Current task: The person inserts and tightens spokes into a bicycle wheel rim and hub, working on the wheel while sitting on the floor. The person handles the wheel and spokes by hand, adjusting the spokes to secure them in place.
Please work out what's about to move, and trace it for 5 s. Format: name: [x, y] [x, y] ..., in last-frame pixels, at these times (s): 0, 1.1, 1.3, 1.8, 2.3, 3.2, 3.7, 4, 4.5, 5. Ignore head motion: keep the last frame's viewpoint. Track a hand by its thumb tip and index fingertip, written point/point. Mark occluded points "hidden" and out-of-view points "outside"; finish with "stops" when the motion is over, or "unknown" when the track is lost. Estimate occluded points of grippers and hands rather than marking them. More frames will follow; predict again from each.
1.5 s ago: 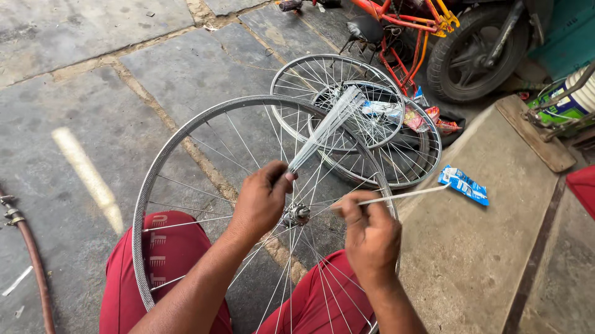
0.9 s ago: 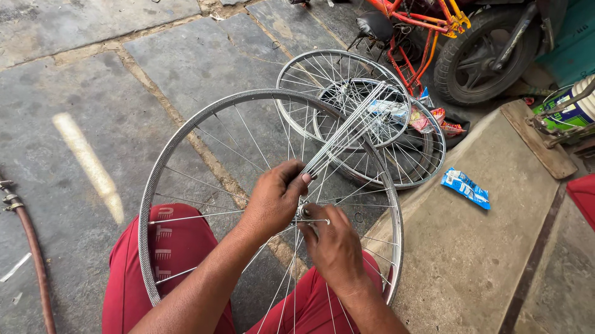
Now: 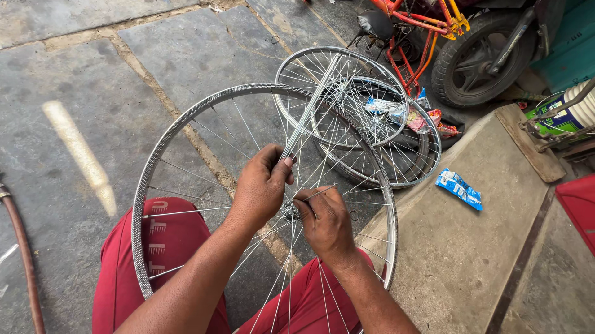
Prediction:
silver spoked bicycle wheel: [271, 210] [95, 303] [76, 281] outside outside outside outside outside outside outside
bundle of silver spokes: [309, 111] [80, 186] [66, 162] outside outside outside outside outside outside outside
single silver spoke: [313, 196] [120, 289] [98, 262] hidden hidden hidden hidden hidden hidden hidden
single silver spoke: hidden hidden hidden [71, 184] [11, 265] hidden hidden outside outside outside
left hand: [291, 157]/[293, 164] [67, 258]/[89, 250] [42, 239]/[66, 233] outside outside outside outside outside outside outside
right hand: [299, 197]/[302, 194] [97, 289]/[110, 281] [75, 269]/[89, 262] [22, 298]/[36, 272] outside unknown

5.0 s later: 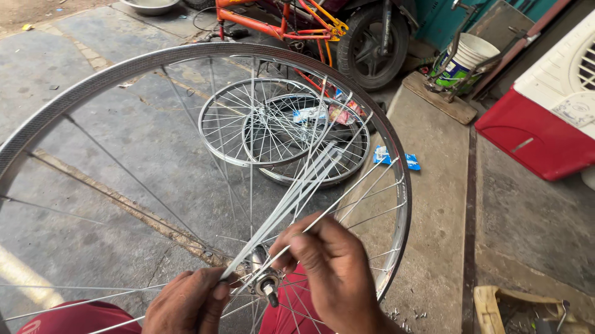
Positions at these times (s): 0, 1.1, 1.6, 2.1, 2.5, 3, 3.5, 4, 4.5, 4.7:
silver spoked bicycle wheel: [228, 246] [445, 239] [450, 243] [405, 229] [426, 240] [445, 249] [450, 276] [423, 278] [438, 296] [476, 318]
bundle of silver spokes: [284, 206] [459, 214] outside [505, 293] hidden hidden hidden hidden hidden hidden
single silver spoke: [311, 225] [544, 224] hidden hidden hidden hidden hidden hidden hidden hidden
left hand: [223, 280]/[226, 272] [453, 269]/[444, 266] [499, 310]/[444, 245] [423, 273]/[401, 249] [449, 291]/[426, 263] [429, 285]/[389, 262] outside/[442, 324] outside outside/[413, 325] [472, 299]/[426, 267]
right hand: [297, 238]/[287, 241] [539, 252]/[533, 235] outside [513, 297]/[511, 294] outside/[568, 226] [488, 301]/[492, 287] [429, 278]/[428, 259] [402, 284]/[402, 281] [421, 242]/[402, 248] [416, 267]/[413, 240]

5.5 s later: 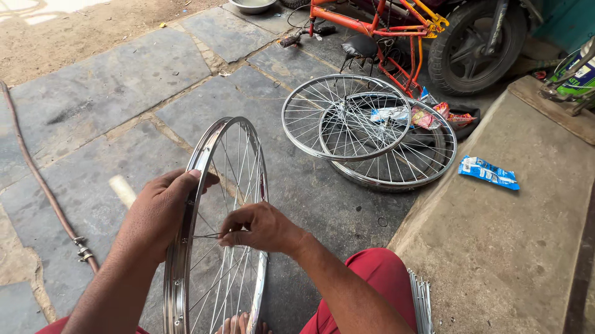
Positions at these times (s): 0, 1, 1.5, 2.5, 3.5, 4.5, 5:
silver spoked bicycle wheel: [221, 239] [221, 245] [227, 251] [247, 286] [192, 309] [168, 309] [165, 306]
small metal spoke nipple: hidden hidden hidden hidden [209, 311] [114, 331] hidden
left hand: [192, 171]/[208, 179] [184, 193]/[205, 192] [195, 200]/[219, 195] [244, 258]/[254, 242] [199, 314]/[201, 292] [173, 307]/[190, 289] [160, 306]/[197, 279]
right hand: [220, 246]/[223, 235] [244, 199]/[251, 201] [236, 191]/[240, 191] outside [215, 318]/[217, 305] outside/[124, 329] outside/[123, 323]

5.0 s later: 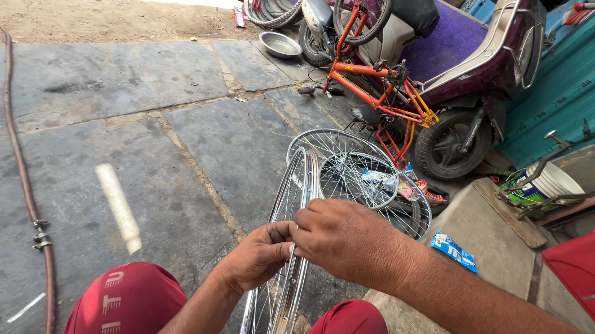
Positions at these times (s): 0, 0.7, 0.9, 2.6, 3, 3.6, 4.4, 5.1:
silver spoked bicycle wheel: [286, 249] [282, 255] [283, 257] hidden [307, 210] [274, 265] [260, 261] hidden
right hand: [300, 253]/[302, 238] [296, 263]/[303, 246] [295, 263]/[301, 249] [306, 230]/[307, 222] [308, 250]/[313, 238] [303, 275]/[306, 262] [276, 285]/[275, 268] outside

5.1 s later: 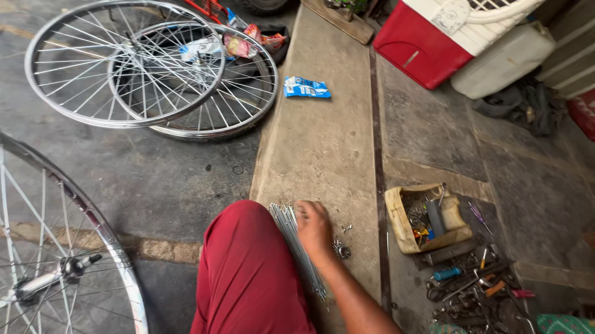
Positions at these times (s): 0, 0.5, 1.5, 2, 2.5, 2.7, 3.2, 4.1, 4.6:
silver spoked bicycle wheel: hidden hidden [85, 236] [73, 242] [75, 238] [67, 234] [70, 214] stops
small metal spoke nipple: hidden hidden [62, 218] [61, 239] hidden hidden hidden hidden hidden
right hand: [295, 214]/[295, 203] [321, 231]/[322, 227] [76, 220]/[80, 205] [72, 242]/[71, 225] [20, 275]/[17, 244] [5, 285]/outside outside [21, 280]/[20, 251] [25, 280]/[17, 250]

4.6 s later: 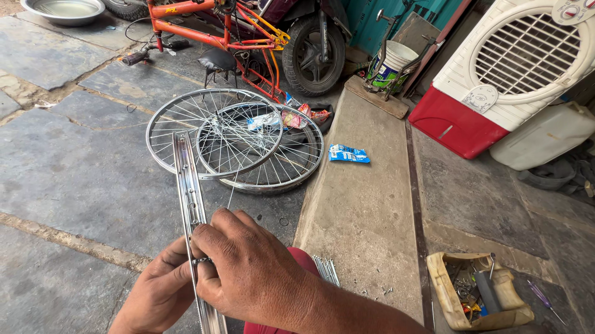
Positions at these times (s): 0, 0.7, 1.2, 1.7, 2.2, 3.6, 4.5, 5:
silver spoked bicycle wheel: [197, 239] [195, 238] [186, 236] [168, 256] [171, 258] [172, 262] [165, 261] [164, 263]
left hand: [190, 260]/[208, 242] [189, 259]/[205, 243] [168, 249]/[187, 240] [155, 318]/[141, 287] outside/[144, 293] [135, 229]/[156, 255] [118, 245]/[135, 241] [138, 253]/[146, 258]
right hand: [203, 273]/[204, 252] [203, 273]/[202, 250] [187, 256]/[186, 241] [204, 226]/[211, 227] [172, 257]/[166, 236] [194, 227]/[204, 235] [182, 200]/[187, 198] [299, 265]/[295, 254]

